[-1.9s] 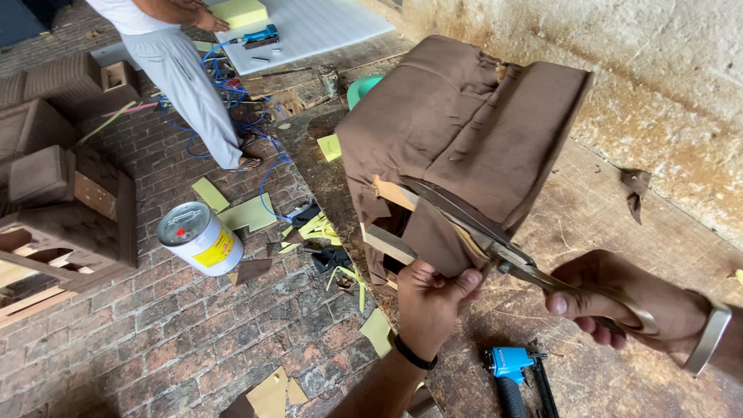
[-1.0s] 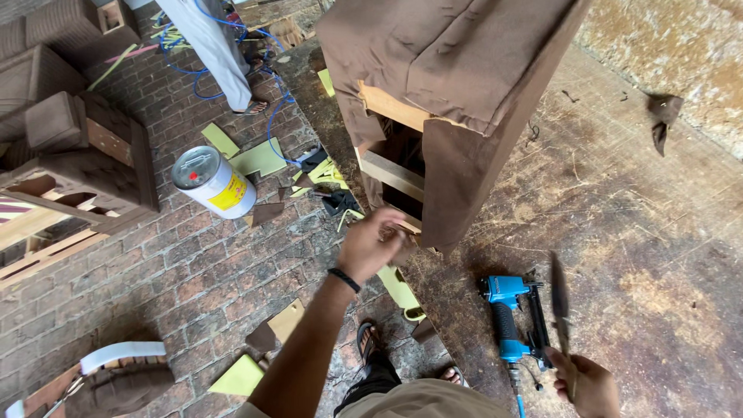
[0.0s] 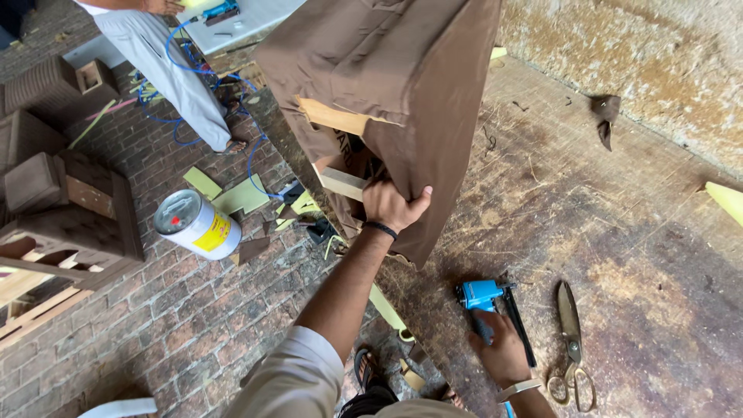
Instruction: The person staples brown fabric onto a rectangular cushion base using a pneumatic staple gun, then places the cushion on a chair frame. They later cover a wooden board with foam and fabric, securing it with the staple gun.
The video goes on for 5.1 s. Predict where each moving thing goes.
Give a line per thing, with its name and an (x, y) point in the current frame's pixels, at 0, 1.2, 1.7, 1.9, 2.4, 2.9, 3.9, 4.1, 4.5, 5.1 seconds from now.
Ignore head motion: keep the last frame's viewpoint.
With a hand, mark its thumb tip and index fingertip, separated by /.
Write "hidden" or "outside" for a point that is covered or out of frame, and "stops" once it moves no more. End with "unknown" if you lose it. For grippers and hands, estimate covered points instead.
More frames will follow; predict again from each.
brown upholstered wooden frame: (383, 110) (381, 144) (377, 143) (378, 146) (376, 149) (372, 149) (380, 167) (368, 157) (373, 151) (385, 161)
blue pneumatic staple gun: (492, 313) (479, 296) stops
left hand: (428, 189)/(410, 188) (372, 204)/(379, 209) (364, 218)/(362, 197) (358, 209)/(360, 198) (359, 211)/(363, 202) (356, 211)/(352, 206) (435, 97)/(446, 88) (419, 134)/(431, 107) (373, 225)/(391, 195) (375, 225)/(398, 184)
right hand: (470, 335)/(479, 311) (422, 214)/(447, 162) (389, 199)/(377, 187) (392, 202)/(382, 191) (371, 212)/(377, 191) (389, 217)/(387, 219) (393, 251)/(389, 243) (386, 237)/(385, 230) (375, 230)/(379, 230) (392, 235)/(387, 229)

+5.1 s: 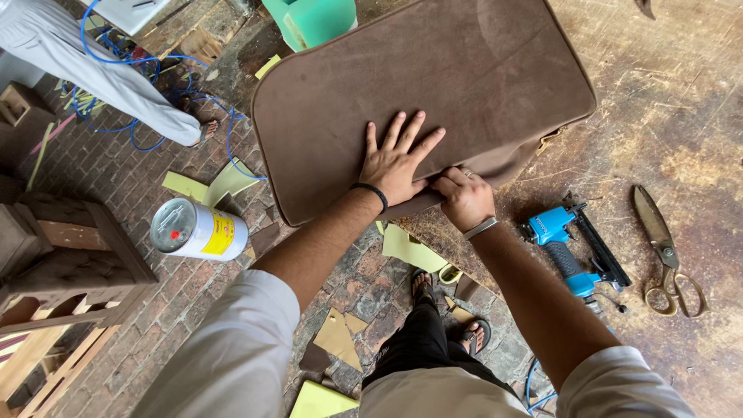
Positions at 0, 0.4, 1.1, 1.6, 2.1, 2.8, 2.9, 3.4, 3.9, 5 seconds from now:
blue pneumatic staple gun: (572, 247) (571, 244) (467, 206) (466, 213) (523, 219) (562, 173) (564, 179) (537, 170) (521, 174) (489, 197)
left hand: (421, 183)/(441, 127) (419, 177)/(439, 116) (417, 175)/(436, 114) (417, 176)/(438, 111) (505, 130)/(518, 87) (501, 133)/(533, 83) (499, 134)/(532, 82) (486, 138)/(521, 97) (483, 111)/(515, 91) (486, 105)/(516, 86)
right hand: (443, 189)/(436, 184) (535, 265)/(589, 245) (474, 215)/(457, 186) (470, 230)/(462, 205) (505, 241)/(518, 217) (550, 198)/(553, 164) (545, 190)/(546, 155) (531, 182)/(533, 162) (519, 192)/(524, 178) (471, 191)/(469, 195)

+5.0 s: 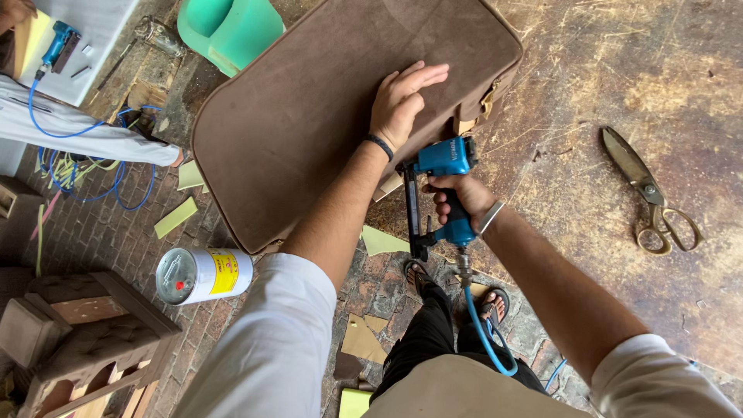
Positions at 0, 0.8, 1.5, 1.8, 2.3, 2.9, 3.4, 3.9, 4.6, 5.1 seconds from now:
brown upholstered wooden frame: (348, 114) (340, 116) (326, 121) (326, 117) (334, 124) (339, 128) (324, 121) (310, 127) (330, 112) (334, 118)
blue pneumatic staple gun: (441, 192) (383, 224) (373, 226) (375, 223) (347, 260) (345, 249) (394, 224) (381, 194) (508, 183) (530, 93)
left hand: (418, 96)/(443, 67) (321, 204)/(320, 152) (312, 200)/(320, 158) (306, 194)/(318, 161) (275, 186)/(290, 165) (278, 186)/(295, 165) (270, 185)/(285, 166) (270, 182)/(285, 169) (378, 126)/(360, 79) (396, 87)/(373, 46)
right hand: (430, 184)/(430, 187) (385, 251)/(372, 200) (372, 257)/(375, 217) (374, 254)/(381, 226) (335, 257)/(349, 258) (337, 245)/(336, 246) (378, 248)/(390, 239) (367, 207)/(381, 214) (480, 194)/(494, 193) (508, 111)/(519, 113)

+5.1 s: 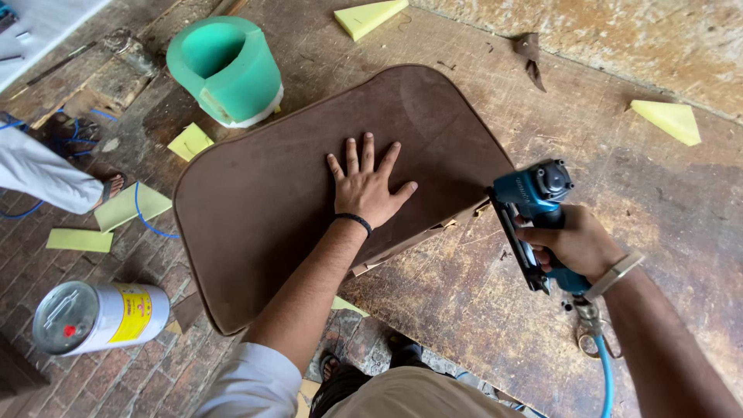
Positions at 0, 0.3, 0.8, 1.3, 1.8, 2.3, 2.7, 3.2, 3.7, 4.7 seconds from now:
blue pneumatic staple gun: (536, 223) (493, 244) (168, 400) outside (285, 359) (352, 326) (409, 342) (380, 382) outside (481, 302)
left hand: (413, 184)/(395, 141) (390, 185)/(388, 152) (262, 216)/(270, 195) (248, 210)/(260, 200) (244, 206)/(252, 194) (349, 282)/(346, 241) (398, 317)/(388, 273) (355, 301)/(388, 299) (245, 307)/(260, 316) (346, 268)/(318, 212)
right hand: (516, 233)/(524, 236) (491, 241)/(504, 249) (296, 341)/(321, 350) (272, 364)/(298, 374) (362, 336)/(380, 335) (419, 298)/(402, 266) (446, 316)/(428, 281) (442, 327)/(419, 297) (309, 354)/(321, 352) (486, 305)/(498, 275)

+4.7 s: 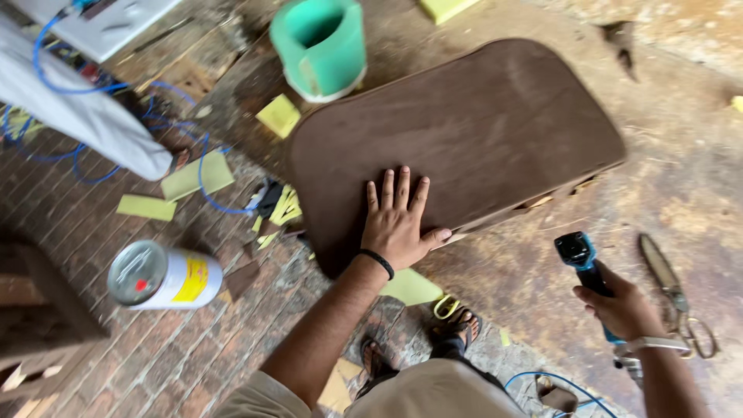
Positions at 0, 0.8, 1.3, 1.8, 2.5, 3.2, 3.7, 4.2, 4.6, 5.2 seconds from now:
brown upholstered wooden frame: (453, 153) (499, 171) (506, 187) (500, 178) (516, 195) (510, 223) (514, 218) (507, 207) (505, 213) (505, 222)
blue pneumatic staple gun: (590, 276) (662, 262) (662, 262) (662, 262) (662, 262) (662, 262) (662, 262) (628, 279) (666, 261) (558, 96)
left hand: (446, 232)/(421, 177) (552, 240)/(540, 186) (306, 202)/(294, 202) (330, 154)/(335, 140) (431, 166)/(431, 124) (471, 118)/(449, 98) (514, 149)/(506, 104) (512, 151)/(513, 107) (509, 148)/(490, 97) (515, 149)/(476, 95)
right hand: (573, 291)/(585, 263) (568, 48)/(567, 23) (617, 101)/(611, 102) (611, 296)/(618, 273) (600, 240)/(650, 220) (502, 141)/(540, 105) (532, 141)/(540, 134) (597, 299)/(632, 277) (640, 263)/(652, 264) (545, 120)/(560, 133)

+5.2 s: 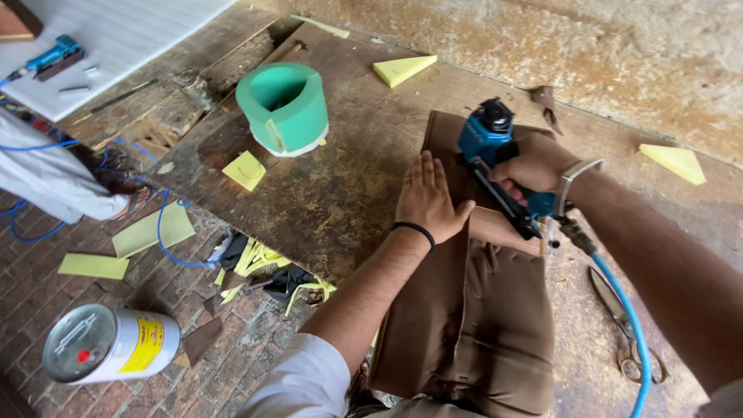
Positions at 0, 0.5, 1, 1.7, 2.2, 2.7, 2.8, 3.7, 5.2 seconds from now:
brown upholstered wooden frame: (470, 267) (463, 265) (477, 267) (476, 260) (471, 265) (469, 269) (470, 270) (467, 268) (443, 255)
blue pneumatic staple gun: (502, 163) (467, 152) (468, 222) (480, 300) (507, 255) (511, 197) (516, 218) (603, 320) (597, 377)
left hand: (472, 201)/(434, 155) (458, 217)/(420, 175) (420, 260)/(387, 231) (365, 248)/(379, 237) (418, 239)/(417, 195) (419, 243)/(415, 200) (418, 243)/(415, 199) (475, 248)/(468, 203) (344, 259)/(331, 237)
right hand: (494, 178)/(508, 189) (462, 167)/(476, 176) (460, 231)/(484, 238) (482, 316)/(508, 314) (502, 269)/(524, 276) (505, 207)/(514, 212) (506, 229)/(511, 231) (586, 326)/(593, 325) (430, 372)/(442, 327)

